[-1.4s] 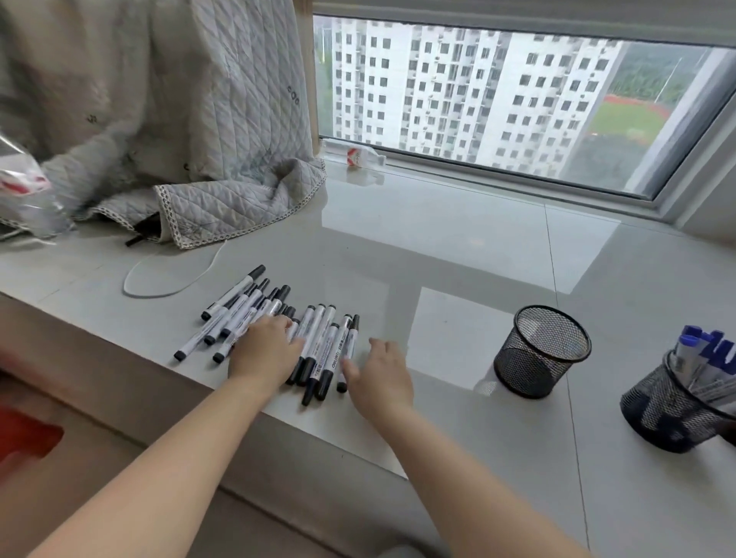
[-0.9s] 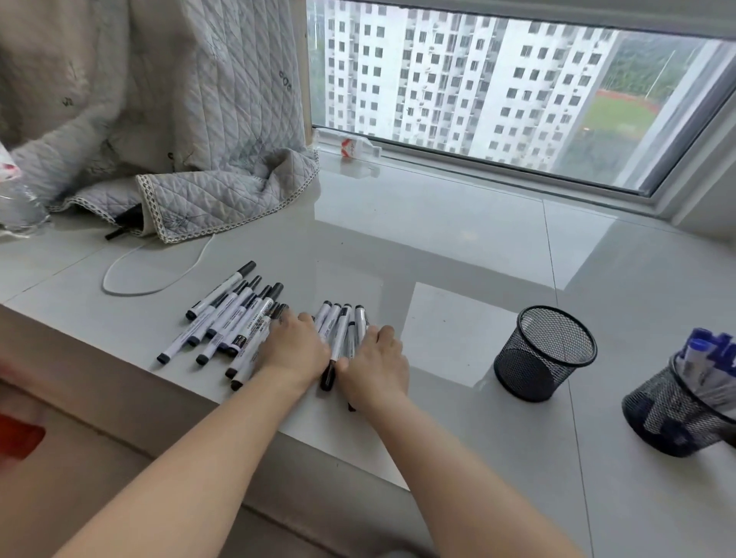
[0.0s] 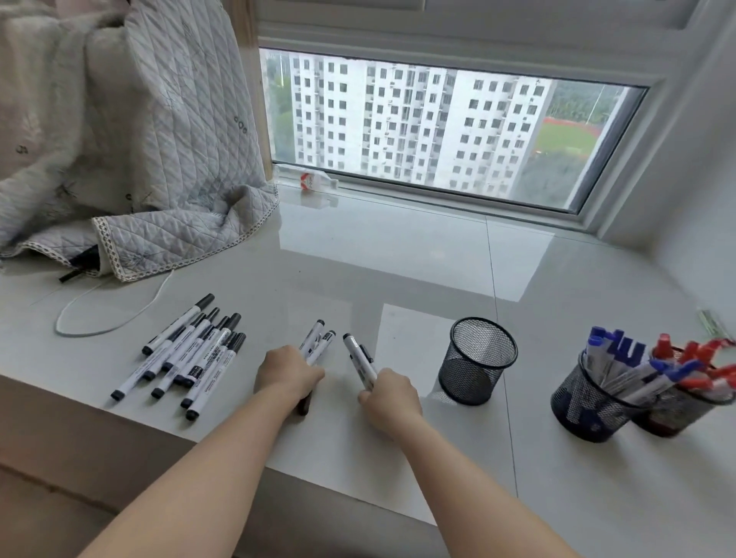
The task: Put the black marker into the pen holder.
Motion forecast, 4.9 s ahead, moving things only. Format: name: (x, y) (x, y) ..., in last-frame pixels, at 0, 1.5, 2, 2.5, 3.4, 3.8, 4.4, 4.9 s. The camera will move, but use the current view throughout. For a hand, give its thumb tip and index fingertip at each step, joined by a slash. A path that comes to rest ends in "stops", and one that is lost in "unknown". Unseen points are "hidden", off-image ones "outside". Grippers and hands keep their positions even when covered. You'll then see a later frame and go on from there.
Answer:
bunch of black-capped markers: (311, 359) (471, 329) stops
bunch of black-capped markers: (365, 368) (497, 335) (499, 350) stops
bunch of three black-capped markers: (169, 339) (169, 339) (169, 339) (169, 339) (176, 335) (171, 335) (173, 329) (166, 285)
pair of black-capped markers: (213, 375) (213, 375) (213, 375) (213, 375) (224, 362) (231, 364) (263, 369) (325, 352)
left hand: (314, 370)/(300, 370) (483, 324)/(475, 306) (331, 334)/(327, 308) (177, 347)/(166, 323) (205, 336)/(181, 323) (183, 334)/(154, 320) (184, 330)/(155, 336) (180, 295)/(170, 302)
right hand: (366, 390)/(377, 386) (490, 321)/(503, 314) (387, 339)/(393, 311) (250, 380)/(255, 356) (219, 338)/(251, 321) (230, 347)/(253, 323) (262, 359)/(276, 336) (323, 353)/(322, 345)

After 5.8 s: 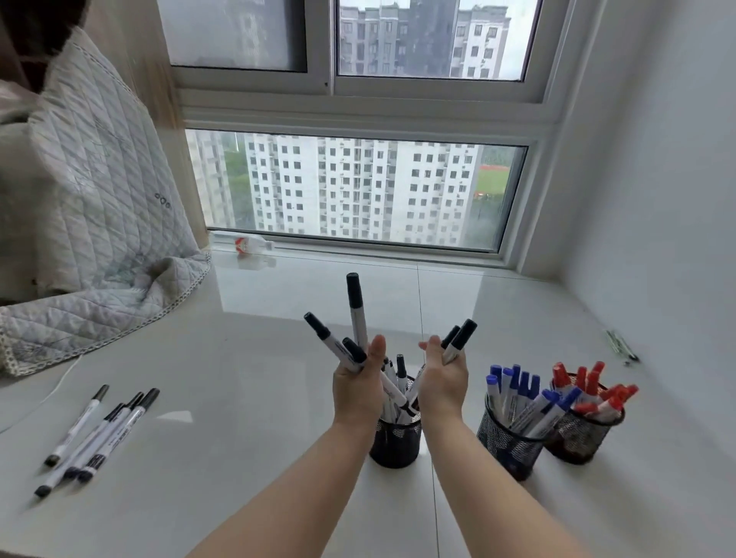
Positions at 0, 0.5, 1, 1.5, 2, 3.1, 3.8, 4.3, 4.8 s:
bunch of three black-capped markers: (360, 352) (384, 374) (401, 385) hidden hidden hidden hidden hidden hidden
pair of black-capped markers: (438, 361) (427, 387) (419, 389) hidden hidden hidden hidden hidden hidden
pair of black-capped markers: (78, 437) (78, 437) (78, 437) (78, 437) (82, 426) (107, 412) (307, 367) (358, 364) (364, 391)
pair of black-capped markers: (114, 435) (114, 435) (114, 435) (114, 435) (114, 435) (156, 428) (402, 403) (448, 385) (436, 418)
left hand: (385, 338)/(383, 361) (414, 367)/(406, 366) (413, 358)/(398, 345) (383, 360)/(377, 335) (108, 421)/(111, 405) (100, 420)/(82, 423) (324, 367)/(314, 397) (376, 349)/(386, 344) (382, 379)/(396, 376)
right hand: (434, 335)/(427, 346) (411, 377)/(414, 379) (427, 359)/(424, 347) (421, 372)/(413, 342) (212, 438)/(204, 418) (155, 434)/(165, 433) (384, 365)/(390, 399) (446, 349)/(435, 366) (427, 401)/(418, 418)

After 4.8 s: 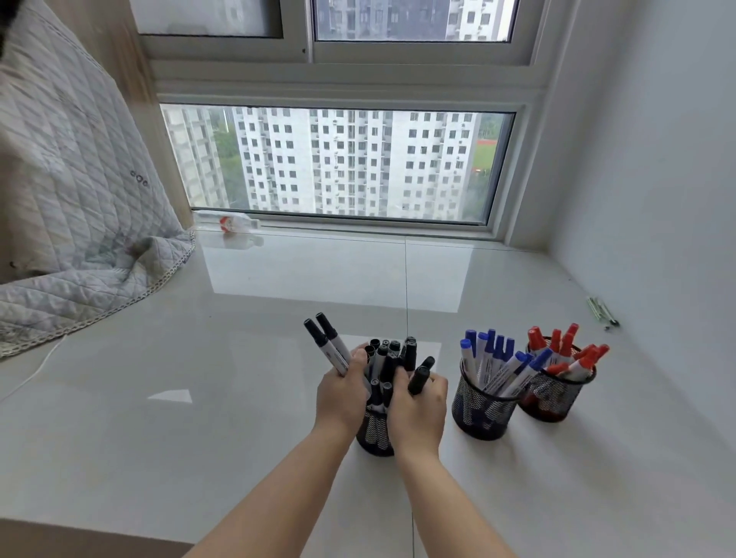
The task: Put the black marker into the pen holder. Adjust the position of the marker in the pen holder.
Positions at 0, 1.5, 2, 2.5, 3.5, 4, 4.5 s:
black-capped white marker: hidden hidden (376, 401) (365, 359) (341, 301) (314, 310) (327, 341)
black-capped white marker: hidden hidden (393, 401) (428, 351) (447, 345) (439, 388) (419, 402)
left hand: (357, 346)/(373, 344) (374, 383)/(374, 377) (378, 380)/(375, 370) (357, 323)/(347, 324) (350, 341)/(355, 334) (347, 335)/(347, 338) (359, 348)/(343, 345)
right hand: (403, 366)/(393, 382) (386, 379)/(389, 367) (381, 384)/(389, 368) (445, 312)/(452, 317) (420, 353)/(410, 357) (422, 384)/(433, 380) (412, 389)/(418, 344)

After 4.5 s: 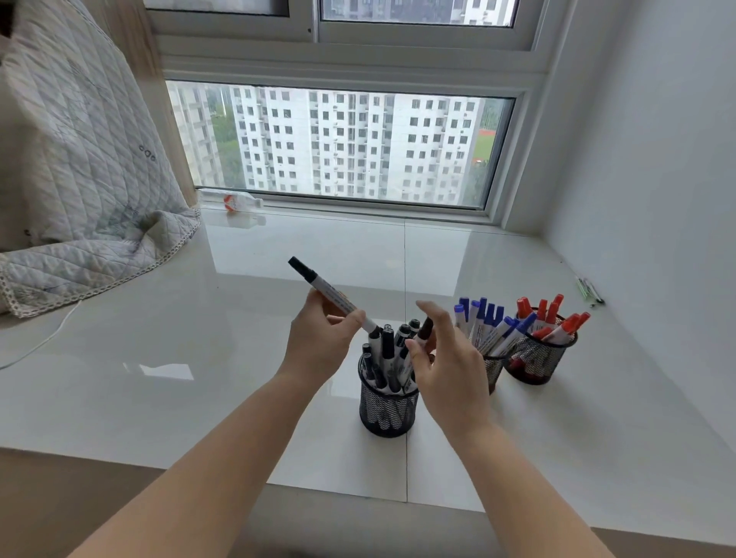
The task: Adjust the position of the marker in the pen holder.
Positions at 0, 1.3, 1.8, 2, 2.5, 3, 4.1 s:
black-capped white marker: (333, 297) (373, 350) (374, 370) hidden hidden hidden hidden
black-capped white marker: (415, 351) (416, 366) (418, 368) hidden hidden hidden hidden
black-capped white marker: hidden hidden hidden hidden (399, 354) (396, 369) (450, 314)
left hand: (362, 305)/(348, 301) (375, 330)/(368, 304) (374, 356)/(389, 351) (408, 399)/(367, 338) (424, 410)/(385, 358) (427, 431)/(382, 363) (416, 415)/(369, 360)
right hand: (409, 341)/(415, 300) (414, 373)/(428, 333) (432, 384)/(428, 338) (440, 388)/(422, 349) (424, 327)/(415, 314) (389, 356)/(384, 348) (414, 337)/(418, 329)

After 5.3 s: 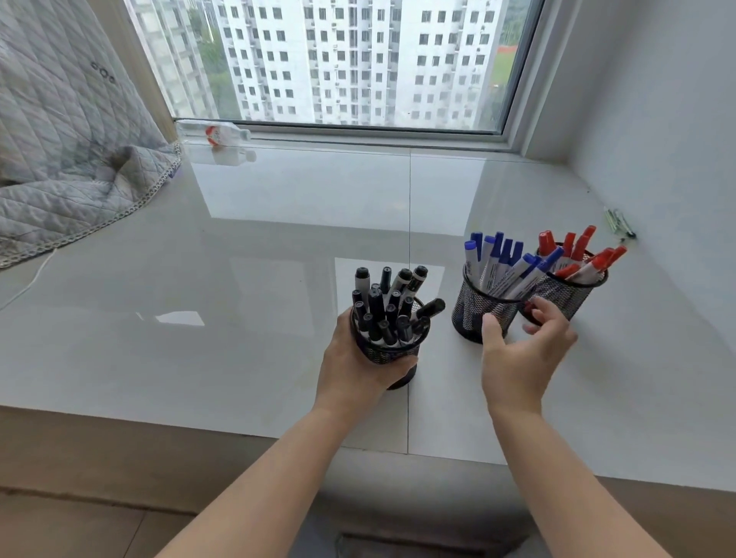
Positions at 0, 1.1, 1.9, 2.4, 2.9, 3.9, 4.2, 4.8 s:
black-capped white marker: (398, 290) (401, 285) (362, 179) (287, 192) (316, 255) (364, 302) hidden hidden
black-capped white marker: (413, 288) (417, 284) (467, 198) (485, 217) (439, 265) (409, 298) hidden hidden
black-capped white marker: (362, 285) (362, 285) (362, 285) (362, 285) (362, 285) (362, 285) (373, 258) (384, 274)
left hand: (414, 361)/(376, 310) (412, 265)/(416, 259) (290, 158)/(305, 166) (318, 221)/(306, 208) (340, 273)/(343, 275) (356, 271)/(368, 263) (378, 291)/(371, 259) (410, 340)/(388, 294)
right hand: (486, 314)/(531, 300) (417, 268)/(414, 256) (503, 189)/(503, 194) (432, 241)/(445, 226) (411, 269)/(411, 265) (418, 263)/(405, 266) (393, 238)/(389, 231) (386, 267)/(377, 262)

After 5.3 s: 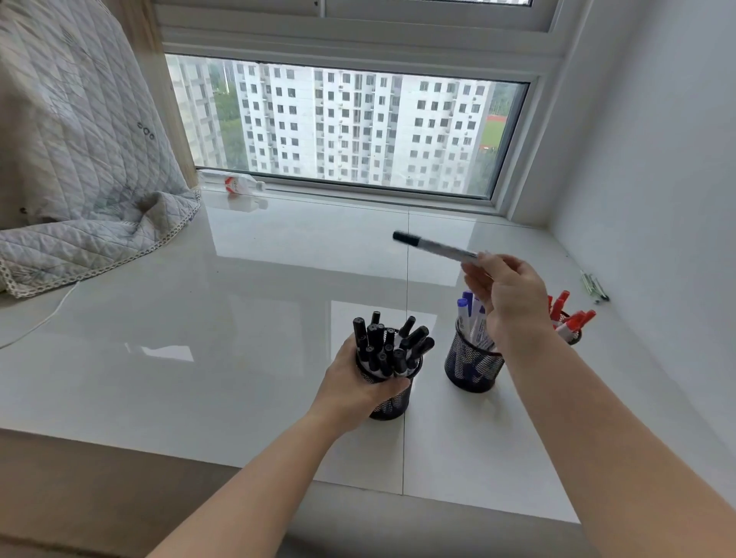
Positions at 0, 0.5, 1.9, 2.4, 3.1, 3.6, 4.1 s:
black mesh holder for black markers: (388, 377) (387, 378) (380, 376) (330, 342) (323, 340) stops
black-capped white marker: (443, 250) (460, 281) (398, 333) hidden hidden hidden hidden
black mesh holder with blue markers: (475, 356) (475, 356) (475, 356) (476, 359) (439, 408) (441, 414) (441, 414)
blue-capped white marker: hidden hidden hidden hidden (488, 377) (488, 377) (469, 376)
left hand: (405, 385)/(385, 342) (407, 384)/(382, 342) (398, 379)/(372, 337) (348, 337)/(325, 310) (381, 353)/(391, 354) (424, 341)/(410, 350) (422, 344)/(407, 351)
right hand: (481, 254)/(488, 257) (426, 297)/(432, 281) (448, 326)/(451, 310) (475, 360)/(484, 354) (430, 412)/(443, 406) (471, 368)/(483, 347) (451, 357)/(455, 346)

